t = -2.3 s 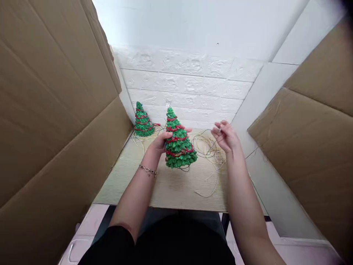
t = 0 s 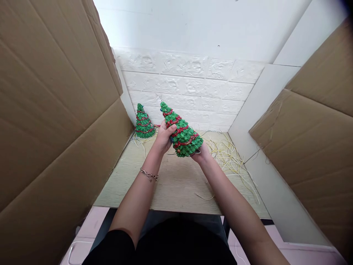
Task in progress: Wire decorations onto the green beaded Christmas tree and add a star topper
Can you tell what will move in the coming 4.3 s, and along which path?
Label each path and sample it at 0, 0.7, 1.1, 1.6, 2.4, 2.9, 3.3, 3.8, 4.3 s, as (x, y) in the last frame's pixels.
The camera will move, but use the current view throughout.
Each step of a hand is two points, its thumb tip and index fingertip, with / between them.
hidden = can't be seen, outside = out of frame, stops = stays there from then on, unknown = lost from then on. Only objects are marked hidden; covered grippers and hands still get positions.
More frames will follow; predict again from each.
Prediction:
green beaded Christmas tree with star topper: (181, 134) (184, 135) (180, 139) (180, 143) (182, 146) (174, 142) (173, 141) (175, 143) (178, 146)
thin dark green wire: (199, 153) (197, 151) (202, 127) (211, 125) (197, 137) (208, 136) (203, 143) (197, 145) (200, 141)
left hand: (177, 125)/(175, 120) (178, 128)/(180, 123) (176, 124)/(178, 128) (182, 134)/(181, 128) (181, 136)/(189, 126) (169, 130)/(180, 122) (167, 128)/(178, 121) (170, 130)/(181, 123) (175, 136)/(186, 128)
right hand: (190, 133)/(184, 134) (205, 133)/(198, 133) (194, 139)/(187, 132) (209, 129)/(205, 125) (197, 131)/(193, 134) (228, 120)/(228, 124) (217, 131)/(216, 132) (196, 142)/(197, 145) (198, 145)/(197, 148)

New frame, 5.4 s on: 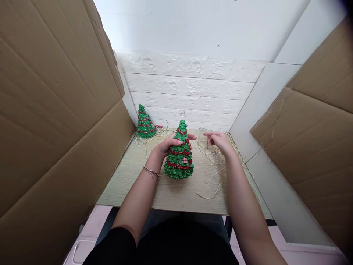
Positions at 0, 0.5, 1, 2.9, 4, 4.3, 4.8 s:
green beaded Christmas tree with star topper: (180, 152) (180, 153) (180, 154) (175, 140) (178, 145) (174, 138) (170, 137)
thin dark green wire: (203, 141) (217, 124) (204, 148) (201, 140) (196, 144) (205, 148) (210, 137)
left hand: (181, 144)/(193, 137) (182, 145)/(194, 139) (184, 146)/(194, 139) (183, 132)/(176, 129) (184, 138)/(183, 132) (172, 126)/(173, 126) (165, 123)/(169, 122)
right hand: (212, 137)/(207, 134) (246, 131)/(246, 124) (198, 146)/(199, 143) (206, 126)/(203, 126) (201, 130)/(196, 134) (213, 147)/(216, 148) (220, 130)/(221, 131)

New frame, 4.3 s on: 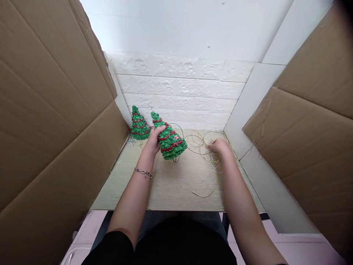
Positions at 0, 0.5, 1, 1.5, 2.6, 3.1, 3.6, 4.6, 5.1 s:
green beaded Christmas tree with star topper: (168, 138) (164, 138) (166, 138) (151, 137) (178, 154) (180, 156) (180, 156) (176, 153) (176, 154)
thin dark green wire: (200, 147) (204, 136) (202, 139) (212, 138) (197, 150) (206, 158) (209, 159) stops
left hand: (165, 126)/(167, 126) (158, 124)/(163, 123) (161, 125)/(164, 123) (138, 122)/(151, 120) (182, 142)/(187, 142) (188, 144)/(189, 145) (187, 145)/(190, 146) (182, 143)/(185, 140) (182, 143)/(186, 140)
right hand: (208, 146)/(210, 147) (213, 129)/(215, 131) (210, 134)/(211, 135) (229, 137)/(227, 137) (199, 132)/(198, 141) (191, 141)/(191, 146) (190, 142)/(190, 145) (189, 144)/(190, 146) (188, 147)/(190, 147)

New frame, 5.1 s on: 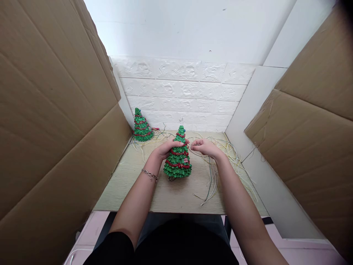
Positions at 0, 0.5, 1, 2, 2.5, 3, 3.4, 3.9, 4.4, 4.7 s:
thin dark green wire: (210, 163) (209, 162) (209, 161) (207, 161) (206, 159) (204, 159) (203, 160) stops
left hand: (184, 145)/(188, 142) (185, 146)/(189, 143) (184, 144)/(188, 140) (182, 137)/(183, 135) (184, 138)/(183, 135) (188, 143)/(186, 139) (189, 149)/(188, 141) (190, 152)/(191, 143) (186, 149)/(191, 141) (186, 149)/(191, 140)
right hand: (190, 149)/(192, 148) (190, 142)/(191, 144) (196, 133)/(195, 141) (193, 139)/(197, 142) (197, 132)/(201, 137) (196, 129)/(202, 138) (191, 137)/(195, 140) (193, 135)/(196, 140) (191, 137)/(189, 141) (191, 136)/(193, 140)

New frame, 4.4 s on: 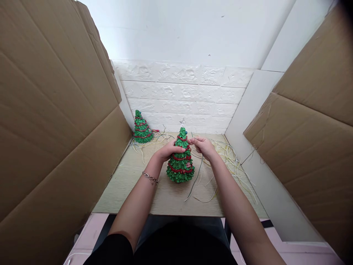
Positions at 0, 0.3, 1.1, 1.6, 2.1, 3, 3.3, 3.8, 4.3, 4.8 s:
green beaded Christmas tree with star topper: (181, 158) (181, 158) (181, 158) (180, 158) (179, 157) (177, 155) (177, 157) (176, 157) (177, 150) (179, 152)
thin dark green wire: (201, 162) (201, 162) (201, 161) (201, 161) (202, 161) (202, 162) (202, 162) (201, 162) (192, 149) (191, 149)
left hand: (186, 151)/(190, 143) (186, 151)/(191, 142) (186, 151)/(192, 143) (186, 151)/(191, 144) (185, 150)/(189, 142) (181, 148)/(186, 138) (181, 150)/(187, 143) (181, 150)/(187, 143) (187, 146)/(184, 138) (188, 147)/(185, 141)
right hand: (190, 139)/(189, 143) (191, 138)/(192, 142) (195, 141)/(190, 143) (191, 138)/(191, 142) (193, 137)/(192, 139) (187, 140)/(185, 143) (186, 141)/(185, 145) (186, 142)/(185, 144) (191, 133)/(191, 135) (188, 137)/(186, 137)

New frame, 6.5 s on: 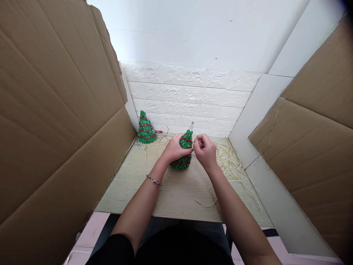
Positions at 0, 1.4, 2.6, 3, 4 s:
left hand: (193, 148)/(188, 142) (191, 145)/(188, 137) (192, 147)/(190, 138) (191, 145)/(189, 137) (188, 143)/(184, 135)
right hand: (196, 141)/(196, 143) (194, 140)/(190, 139) (195, 141)/(195, 136) (192, 141)/(192, 138) (192, 135)/(191, 137)

